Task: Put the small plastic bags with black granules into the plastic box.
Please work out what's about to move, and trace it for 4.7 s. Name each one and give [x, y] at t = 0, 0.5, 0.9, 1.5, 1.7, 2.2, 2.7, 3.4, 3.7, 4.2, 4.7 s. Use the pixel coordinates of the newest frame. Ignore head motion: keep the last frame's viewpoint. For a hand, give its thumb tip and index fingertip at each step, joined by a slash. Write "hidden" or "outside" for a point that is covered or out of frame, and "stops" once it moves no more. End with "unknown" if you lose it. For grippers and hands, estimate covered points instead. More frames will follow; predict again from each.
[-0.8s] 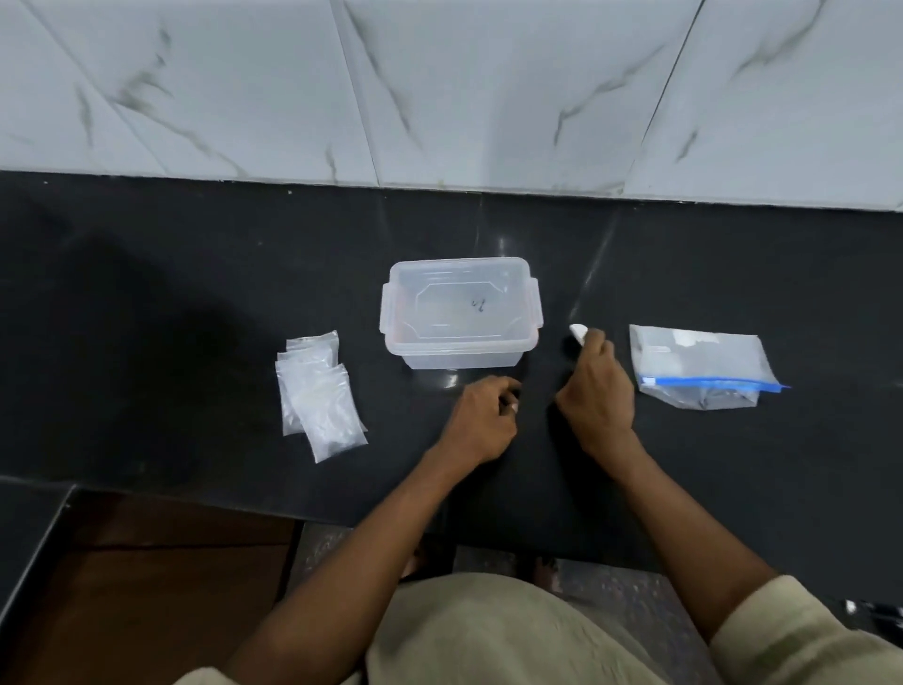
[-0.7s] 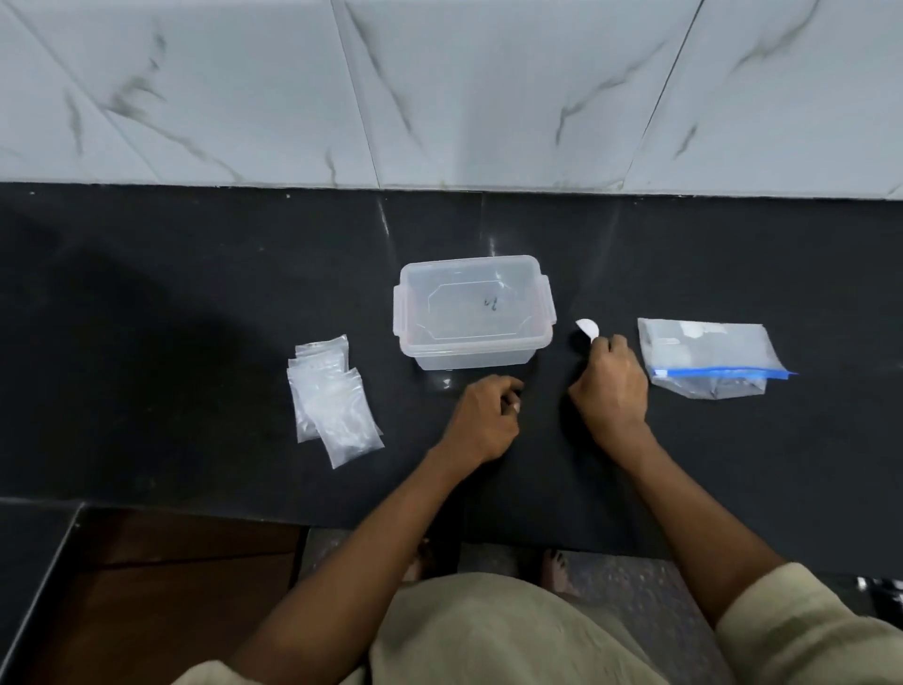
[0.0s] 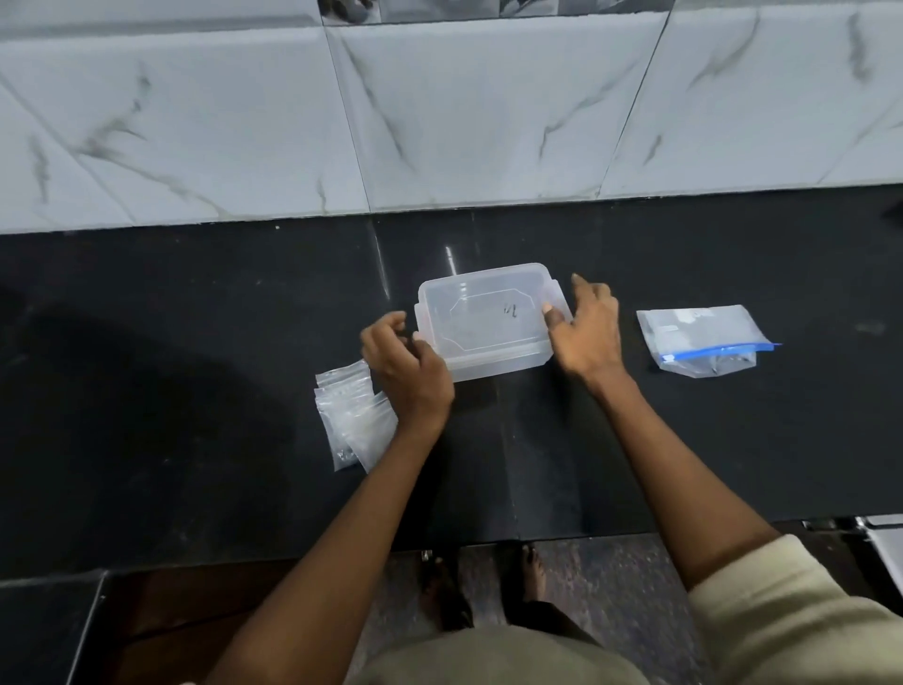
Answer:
clear plastic box with red latches: [492, 329] [499, 355] [509, 354] [509, 351] [510, 349] [500, 334] stops
clear plastic box lid: [492, 314] [504, 349] [512, 353] [513, 348] [520, 341] [514, 427] stops
bunch of small plastic bags with black granules: [358, 425] [358, 425] [358, 425] [358, 425] [358, 425] [358, 425] [358, 425] [379, 435] [379, 432] [390, 412] [515, 307]
small plastic bag with black granules: [346, 379] [346, 379] [346, 379] [346, 379] [346, 379] [346, 379] [346, 379] [354, 384] [364, 382] [357, 374] [432, 322]
left hand: [412, 343]/[406, 320] [426, 350]/[437, 358] [432, 351]/[453, 355] [434, 358]/[438, 345] [436, 362]/[443, 349] [430, 355]/[436, 336] [383, 361]/[389, 331] [324, 392]/[313, 380] [341, 389]/[344, 384] [341, 388]/[342, 389] [411, 315]/[406, 316]
right hand: [550, 306]/[575, 281] [526, 325]/[538, 281] [509, 305]/[505, 305] [519, 292]/[509, 296] [524, 278]/[516, 276] [533, 463]/[515, 454] [469, 461]/[459, 448] [371, 431]/[375, 409] [368, 425]/[372, 422] [388, 400]/[382, 395] [519, 294]/[518, 291]

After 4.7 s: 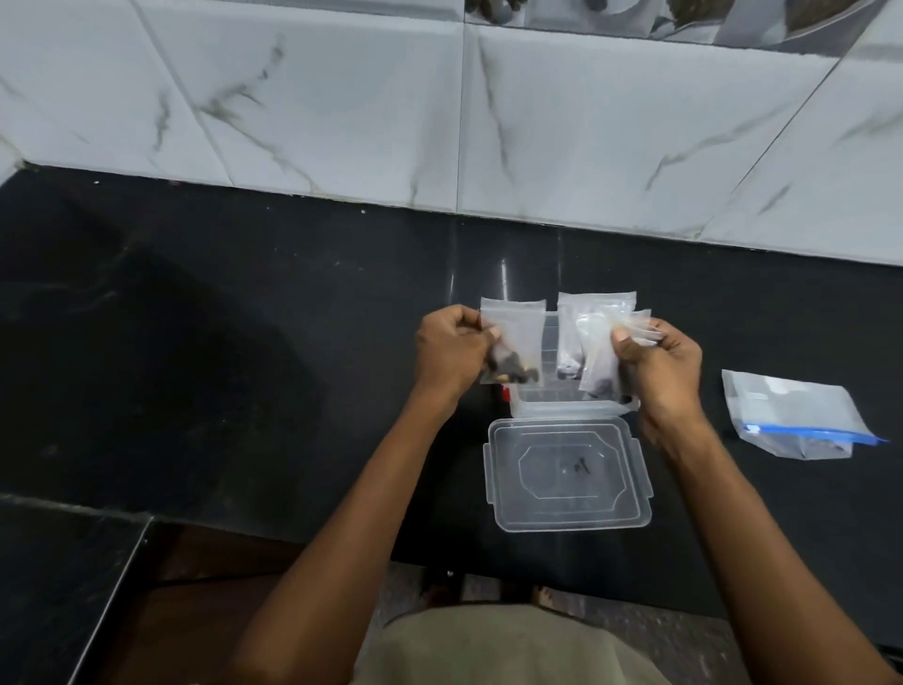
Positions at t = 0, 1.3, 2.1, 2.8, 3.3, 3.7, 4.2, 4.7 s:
clear plastic box lid: [567, 473] [567, 473] [567, 473] [567, 473] [567, 473] [571, 473] [595, 455] [619, 377]
bunch of small plastic bags with black granules: [601, 343] [581, 366] [608, 363] [599, 358] [644, 368] stops
small plastic bag with black granules: [512, 342] [571, 363] [581, 366] [580, 349] [623, 371] stops
left hand: [493, 331]/[490, 332] [510, 365]/[520, 348] [530, 388]/[532, 358] [552, 378]/[552, 378] [516, 395]/[508, 380] [500, 454]/[483, 453] [472, 419]/[493, 447] [516, 382]/[505, 350]
right hand: [614, 333]/[616, 330] [569, 361]/[569, 356] [607, 356]/[609, 336] [580, 365]/[582, 361] [656, 385]/[652, 370] [641, 485]/[648, 462] [671, 463]/[670, 452] [718, 376]/[711, 359]

